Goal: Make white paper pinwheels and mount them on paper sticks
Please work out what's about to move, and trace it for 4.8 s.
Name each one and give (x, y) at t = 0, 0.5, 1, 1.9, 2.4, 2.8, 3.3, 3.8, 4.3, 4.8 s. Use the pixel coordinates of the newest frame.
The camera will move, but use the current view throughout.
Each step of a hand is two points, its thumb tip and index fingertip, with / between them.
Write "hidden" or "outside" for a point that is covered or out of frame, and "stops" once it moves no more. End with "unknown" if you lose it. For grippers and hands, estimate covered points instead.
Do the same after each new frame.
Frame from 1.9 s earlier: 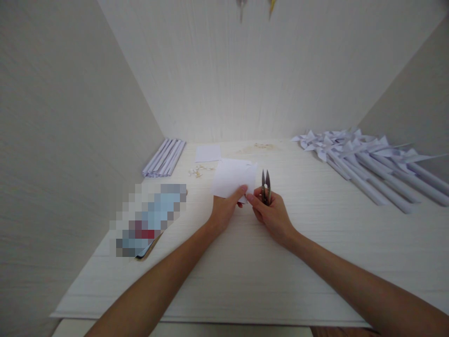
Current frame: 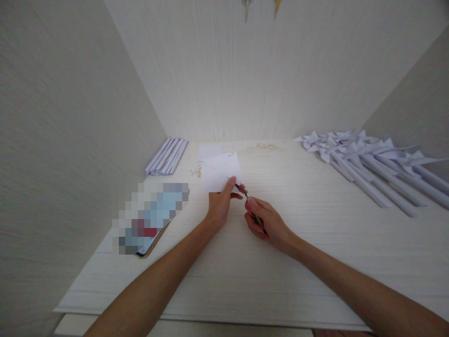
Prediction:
white paper square with corner slits: (220, 173) (221, 173) (223, 173) (244, 182) (236, 178) stops
metal thread snips: (250, 203) (251, 203) (263, 193) (284, 185) (271, 189) stops
left hand: (236, 177)/(238, 182) (237, 178)/(237, 181) (238, 178)/(235, 180) (250, 193)/(248, 191) (245, 185)/(243, 192) (246, 185)/(243, 194) stops
right hand: (245, 198)/(250, 215) (246, 198)/(252, 215) (247, 196)/(253, 202) (263, 184)/(270, 190) (250, 201)/(255, 198) (248, 195)/(254, 198) stops

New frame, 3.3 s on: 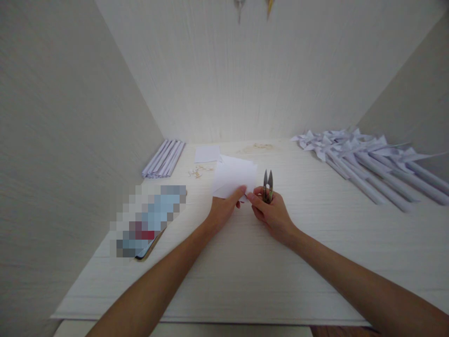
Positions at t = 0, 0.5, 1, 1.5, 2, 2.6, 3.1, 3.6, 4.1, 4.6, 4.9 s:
white paper square with corner slits: (234, 178) (235, 178) (235, 177) (235, 176) (235, 178) (218, 174) (220, 175) (220, 174) (218, 174) (237, 176) (240, 176)
metal thread snips: (268, 188) (267, 188) (267, 188) (266, 188) (266, 187) (246, 201) (246, 201) (246, 201) (245, 200) (263, 192) (273, 187)
left hand: (244, 186)/(240, 198) (244, 186)/(239, 198) (244, 187)/(239, 198) (245, 187)/(241, 196) (243, 186)/(241, 197) (231, 176)/(231, 178) (232, 177)/(232, 180) (233, 178)/(232, 180) (231, 176)/(230, 178) (246, 186)/(243, 188) (237, 180)/(235, 183)
right hand: (247, 192)/(254, 197) (247, 195)/(255, 198) (248, 192)/(254, 197) (247, 193)/(254, 198) (249, 190)/(254, 197) (243, 197)/(247, 213) (243, 197)/(248, 213) (244, 196)/(248, 213) (243, 197)/(246, 214) (244, 196)/(253, 204) (253, 189)/(261, 193)

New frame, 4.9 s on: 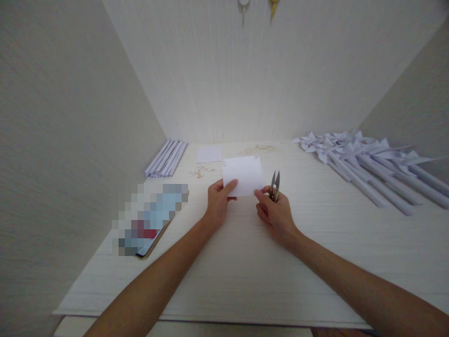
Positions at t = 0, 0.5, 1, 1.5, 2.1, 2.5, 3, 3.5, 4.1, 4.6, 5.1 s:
metal thread snips: (274, 188) (274, 188) (266, 191) stops
left hand: (239, 181)/(237, 184) (247, 187)/(244, 192) (245, 185)/(241, 195) (246, 187)/(243, 197) (247, 187)/(243, 195) stops
right hand: (254, 190)/(262, 194) (257, 189)/(262, 195) (242, 202)/(252, 201) (247, 194)/(256, 202) stops

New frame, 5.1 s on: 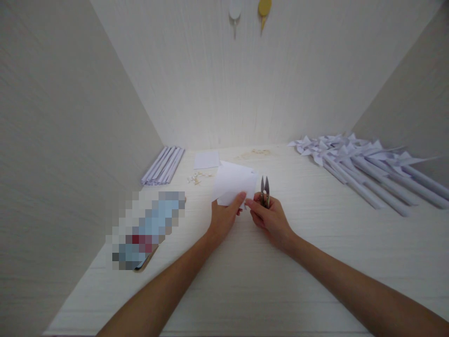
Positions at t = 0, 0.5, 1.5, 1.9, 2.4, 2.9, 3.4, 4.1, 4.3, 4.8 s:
white paper square with corner slits: (234, 183) (235, 184) (217, 180) (218, 180) (218, 180) (224, 181) (235, 185) (234, 185) (232, 186) (224, 184)
metal thread snips: (265, 194) (265, 194) (246, 217) (246, 216) (245, 215) (263, 196) stops
left hand: (244, 192)/(241, 199) (244, 191)/(241, 201) (230, 183)/(231, 187) (230, 184)/(233, 189) (230, 184)/(233, 190) (234, 186)/(237, 190) (243, 194)/(242, 197) (243, 194)/(242, 199) (241, 193)/(240, 195) (234, 187)/(231, 189)
right hand: (246, 200)/(254, 205) (254, 190)/(258, 205) (241, 204)/(243, 221) (242, 204)/(243, 221) (240, 205)/(244, 221) (251, 195)/(256, 208) (244, 200)/(253, 207) (245, 201)/(254, 209) (242, 205)/(251, 210) (241, 205)/(245, 207)

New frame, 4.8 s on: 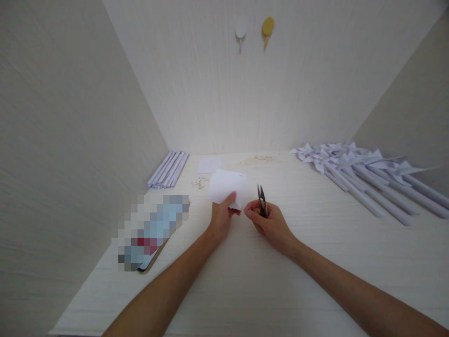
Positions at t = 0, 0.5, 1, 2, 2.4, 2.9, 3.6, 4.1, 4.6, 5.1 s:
white paper square with corner slits: (228, 189) (248, 200) (240, 194) (232, 189) (241, 191) (246, 196) (237, 194) (250, 208) (250, 209) (249, 204)
metal thread snips: (262, 202) (263, 168) (240, 157) (241, 160) stops
left hand: (237, 192)/(235, 194) (254, 204)/(255, 204) (245, 194)/(248, 198) (239, 191)/(238, 188) (246, 198)/(242, 193) (251, 202)/(249, 200) (238, 191)/(237, 192) (251, 204)/(249, 207) (250, 204)/(249, 207) (248, 200)/(247, 202)
right hand: (244, 210)/(248, 212) (260, 169)/(261, 175) (240, 159)/(241, 161) (245, 161)/(244, 163) (262, 191)/(264, 195) (256, 193)/(258, 198) (254, 199)/(260, 206) (254, 196)/(258, 199) (256, 192)/(258, 198) (262, 189)/(262, 195)

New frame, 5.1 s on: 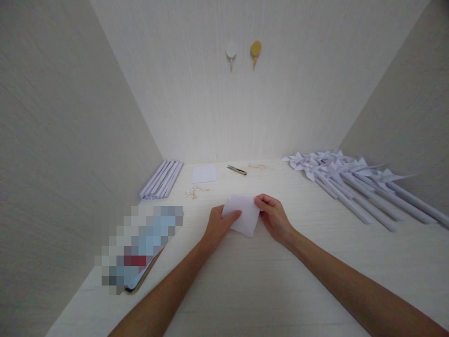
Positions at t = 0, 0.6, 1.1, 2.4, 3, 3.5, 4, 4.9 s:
white paper square with corner slits: (242, 214) (237, 194) (226, 200) (238, 206) (232, 196) (222, 197) (231, 198) (235, 202)
left hand: (242, 211)/(240, 212) (217, 193)/(226, 190) (238, 206)/(233, 197) (244, 218)/(242, 205) (240, 208)/(237, 205) (229, 202)/(225, 198) (239, 208)/(235, 196) (236, 205)/(235, 205)
right hand: (254, 199)/(255, 205) (253, 201)/(256, 199) (241, 212)/(241, 214) (256, 198)/(255, 201) (241, 213)/(240, 213) (237, 219)/(239, 224) (241, 217)/(239, 215) (241, 210)/(241, 217)

